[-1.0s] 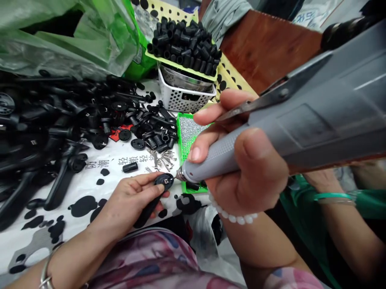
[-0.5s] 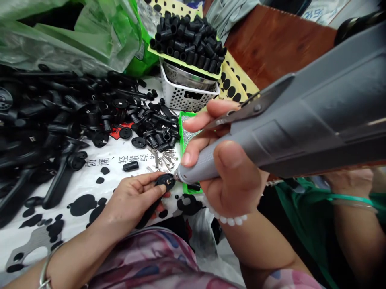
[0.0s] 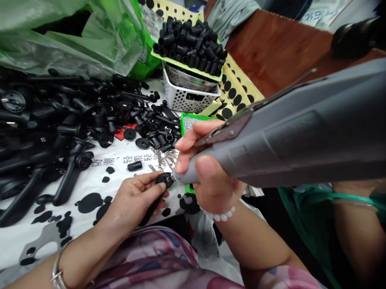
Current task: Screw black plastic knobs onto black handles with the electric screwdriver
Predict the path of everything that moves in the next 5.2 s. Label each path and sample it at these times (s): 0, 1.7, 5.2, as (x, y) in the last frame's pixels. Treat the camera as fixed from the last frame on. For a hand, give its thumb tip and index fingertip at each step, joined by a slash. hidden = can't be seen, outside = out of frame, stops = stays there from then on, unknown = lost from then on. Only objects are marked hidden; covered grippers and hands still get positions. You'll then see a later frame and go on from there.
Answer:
left hand: (171, 186)/(170, 177) (172, 188)/(169, 172) (88, 160)/(74, 156)

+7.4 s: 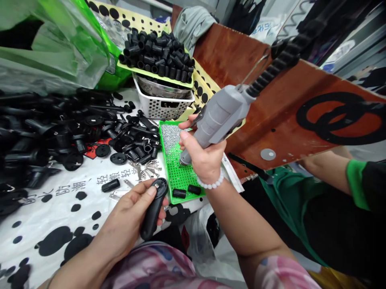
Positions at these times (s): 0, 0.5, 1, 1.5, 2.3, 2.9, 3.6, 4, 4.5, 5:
grey electric screwdriver: (216, 120) (219, 121) (275, 112) hidden (239, 142) (261, 135) (232, 135) (235, 137) (276, 127) (248, 147)
left hand: (165, 187)/(159, 185) (166, 189)/(163, 185) (167, 190)/(165, 182) (168, 189)/(167, 182) (168, 189)/(168, 182) (166, 186)/(164, 183) (166, 184)/(164, 183) (165, 184)/(164, 182) (168, 194)/(163, 178) (168, 195)/(165, 179)
right hand: (182, 133)/(188, 125) (183, 135)/(188, 128) (213, 122)/(222, 101) (197, 139)/(206, 113) (174, 148)/(181, 138) (204, 147)/(215, 128) (187, 149)/(197, 133) (189, 150)/(198, 135) (209, 141)/(219, 121) (173, 157)/(184, 129)

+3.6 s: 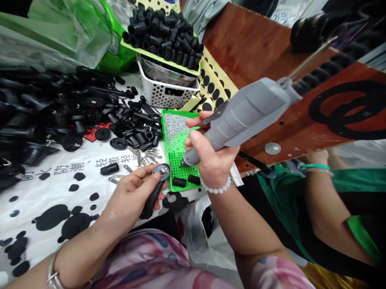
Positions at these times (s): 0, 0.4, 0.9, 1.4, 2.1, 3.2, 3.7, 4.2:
grey electric screwdriver: (241, 119) (244, 121) (298, 102) hidden (236, 125) hidden (252, 124) (245, 101)
black plastic handle: (154, 190) (155, 190) (155, 190) (155, 188) (154, 188) outside hidden hidden
left hand: (166, 171)/(163, 170) (165, 170)/(163, 170) (167, 180)/(163, 166) (167, 181)/(164, 166) (168, 179)/(165, 166) outside outside unknown
right hand: (191, 133)/(203, 116) (192, 134)/(204, 118) (217, 121)/(229, 99) (178, 131)/(192, 101) (168, 133)/(182, 106) unknown

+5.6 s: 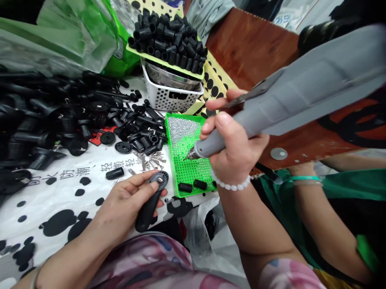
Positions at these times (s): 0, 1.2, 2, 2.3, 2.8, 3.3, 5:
grey electric screwdriver: (289, 98) (266, 142) (243, 108) (234, 108) (310, 106) hidden hidden
left hand: (160, 182)/(158, 172) (166, 186)/(162, 175) (162, 181)/(157, 174) (163, 181)/(159, 174) (167, 188)/(158, 170) (167, 187)/(161, 172) unknown
right hand: (217, 116)/(229, 96) (175, 155)/(183, 136) (199, 121)/(207, 110) (194, 122)/(200, 116) (236, 111)/(251, 85) (184, 151)/(199, 105) unknown

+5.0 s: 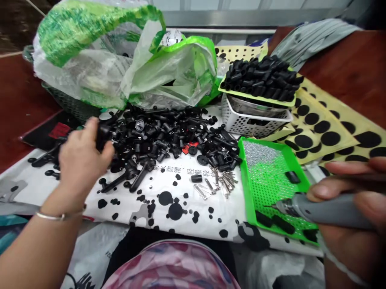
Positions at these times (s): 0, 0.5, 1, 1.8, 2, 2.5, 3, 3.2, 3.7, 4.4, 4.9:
grey electric screwdriver: hidden outside outside outside outside outside outside outside outside (364, 141) (367, 142)
black plastic handle: hidden hidden (197, 198) (222, 209) (223, 210) (224, 211) (224, 211) (225, 211) (221, 210) stops

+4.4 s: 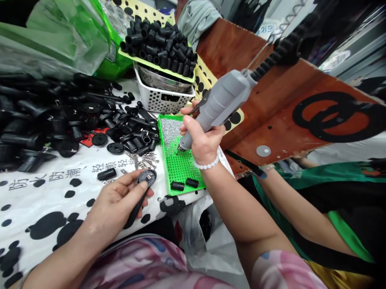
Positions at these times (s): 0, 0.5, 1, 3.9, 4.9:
black plastic handle: hidden hidden hidden (102, 213) (135, 199)
left hand: (154, 182)/(147, 174) (155, 184)/(148, 173) (155, 186)/(150, 171) (113, 193)/(114, 176) (151, 181)/(149, 181)
right hand: (185, 116)/(191, 110) (186, 117)/(191, 110) (195, 120)/(208, 81) (185, 113)/(189, 110) (183, 116)/(187, 112)

